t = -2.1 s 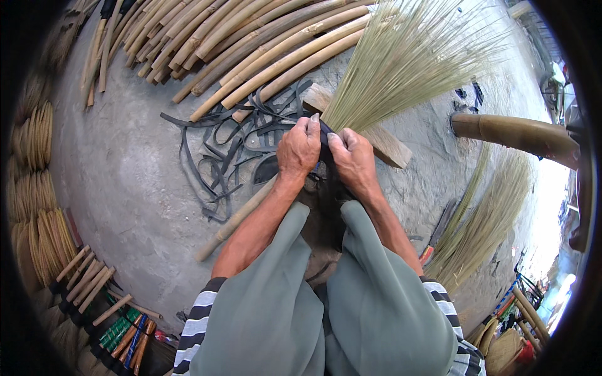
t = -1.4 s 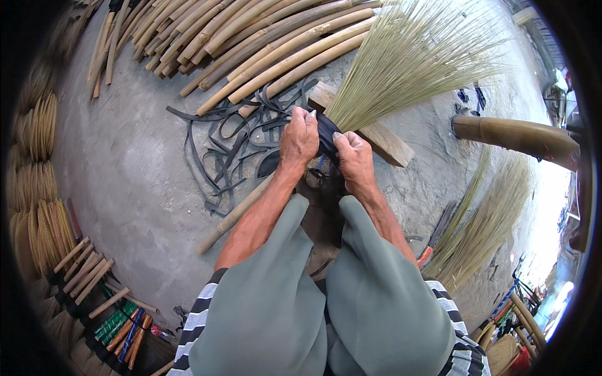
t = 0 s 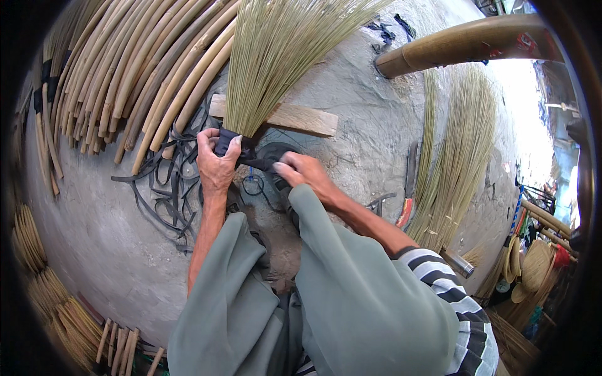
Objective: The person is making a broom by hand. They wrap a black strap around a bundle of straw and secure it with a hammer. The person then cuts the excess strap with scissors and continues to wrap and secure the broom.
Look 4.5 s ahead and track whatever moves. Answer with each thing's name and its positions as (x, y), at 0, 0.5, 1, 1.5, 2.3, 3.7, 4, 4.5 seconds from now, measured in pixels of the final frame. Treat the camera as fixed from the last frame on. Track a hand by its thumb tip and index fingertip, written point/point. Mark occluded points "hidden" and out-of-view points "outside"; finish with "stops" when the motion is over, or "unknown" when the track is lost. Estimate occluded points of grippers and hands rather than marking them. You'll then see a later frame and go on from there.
straw broom with bamboo handle: (245, 118) (257, 116) stops
wide black strap: (256, 162) (292, 173) (292, 173) (291, 173) (273, 163) (287, 171) stops
left hand: (237, 137)/(218, 132) (253, 135)/(230, 128) (252, 134)/(229, 129) (250, 133)/(229, 128) (257, 131)/(229, 125) stops
right hand: (279, 165)/(287, 168) (357, 126)/(358, 120) (351, 125)/(351, 117) (354, 119)/(356, 116) (359, 120)/(361, 118) (319, 96)/(317, 91) (312, 99)/(310, 93) (310, 97)/(308, 91)

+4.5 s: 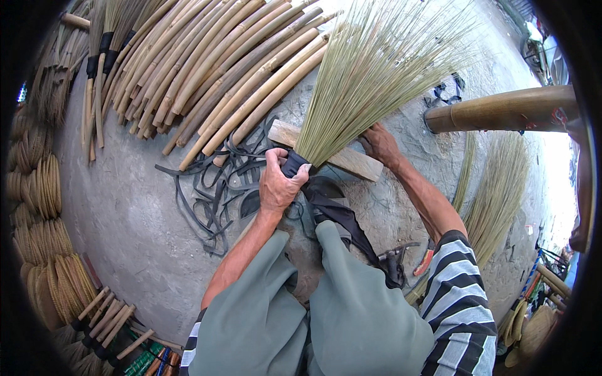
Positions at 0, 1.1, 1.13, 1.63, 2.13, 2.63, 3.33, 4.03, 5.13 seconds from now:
straw broom with bamboo handle: (311, 148) (314, 139) (313, 138) (313, 136) (312, 137) (314, 134) (313, 147) (319, 145) (316, 140)
wide black strap: (325, 204) (312, 187) (312, 187) (314, 189) (316, 196) (315, 199) (330, 209) (318, 197) (321, 190)
black-handled claw hammer: (394, 262) hidden hidden hidden hidden hidden (388, 253) hidden (325, 189)
left hand: (308, 167)/(283, 153) (311, 164)/(291, 146) (311, 164)/(291, 145) (312, 164)/(292, 145) (311, 165)/(298, 149) (307, 163)/(301, 152) (305, 162)/(300, 156) (309, 162)/(303, 157) (311, 163)/(306, 157)
right hand: (361, 138)/(360, 132) (318, 165)/(321, 152) (314, 165)/(318, 151) (317, 163)/(320, 149) (316, 162)/(316, 149) (304, 158)/(301, 146) (378, 260)/(386, 254) (392, 270)/(401, 258) (338, 199)/(345, 186)

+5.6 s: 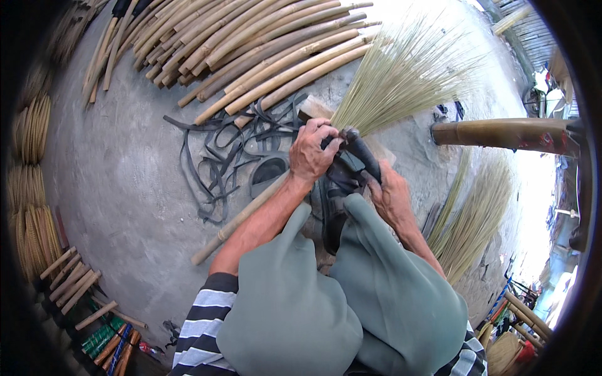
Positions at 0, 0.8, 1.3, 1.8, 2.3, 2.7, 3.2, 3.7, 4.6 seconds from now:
straw broom with bamboo handle: (347, 119) (346, 119) (345, 122) (345, 122) (347, 129) (345, 133) (348, 128) (350, 123) (358, 133)
wide black strap: (343, 167) (339, 169) (341, 169) (341, 169) (340, 169) (327, 154) (335, 153) (333, 150) (344, 164)
black-handled claw hammer: (362, 153) (364, 155) (394, 159) (353, 158) (390, 228) stops
left hand: (338, 141)/(335, 133) (342, 148)/(326, 124) (340, 147)/(320, 120) (339, 150)/(321, 120) (325, 160)/(306, 129) (314, 174)/(307, 139) (326, 161)/(313, 134) (310, 152)/(310, 141) (328, 154)/(325, 136)
right hand: (366, 177)/(372, 168) (366, 179)/(371, 168) (367, 175)/(377, 160) (359, 179)/(364, 169) (390, 245)/(401, 231) (330, 153)/(327, 156) (342, 160)/(349, 170) (351, 173)/(352, 170) (356, 193)/(347, 201)

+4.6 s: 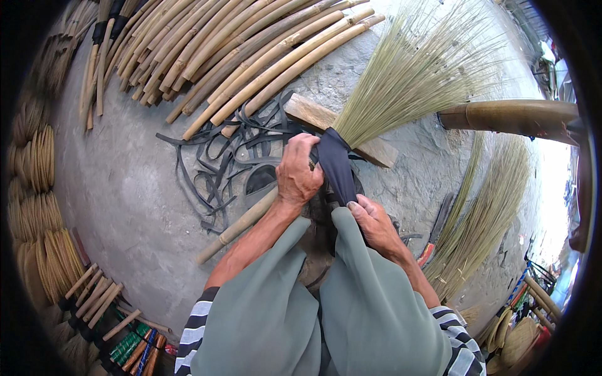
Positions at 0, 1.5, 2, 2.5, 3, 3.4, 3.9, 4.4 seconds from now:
straw broom with bamboo handle: (351, 130) (362, 132) (361, 129) (347, 112) (348, 122) (347, 120) (347, 117) (342, 120)
wide black strap: (337, 166) (341, 159) (348, 164) (326, 142) (326, 148) (326, 149) (327, 148) (322, 154)
left hand: (320, 157)/(314, 137) (328, 170)/(318, 140) (314, 166)/(318, 158) (296, 144)/(293, 137) (319, 174)/(304, 141) (308, 163)/(307, 154) (309, 165)/(298, 152) (311, 169)/(295, 162)
right hand: (351, 199)/(343, 207) (351, 175)/(351, 191) (376, 175)/(371, 175) (341, 149)/(346, 153) (329, 151)/(336, 160) (331, 153)/(335, 156) (336, 152)/(342, 162) (329, 147)/(320, 151)

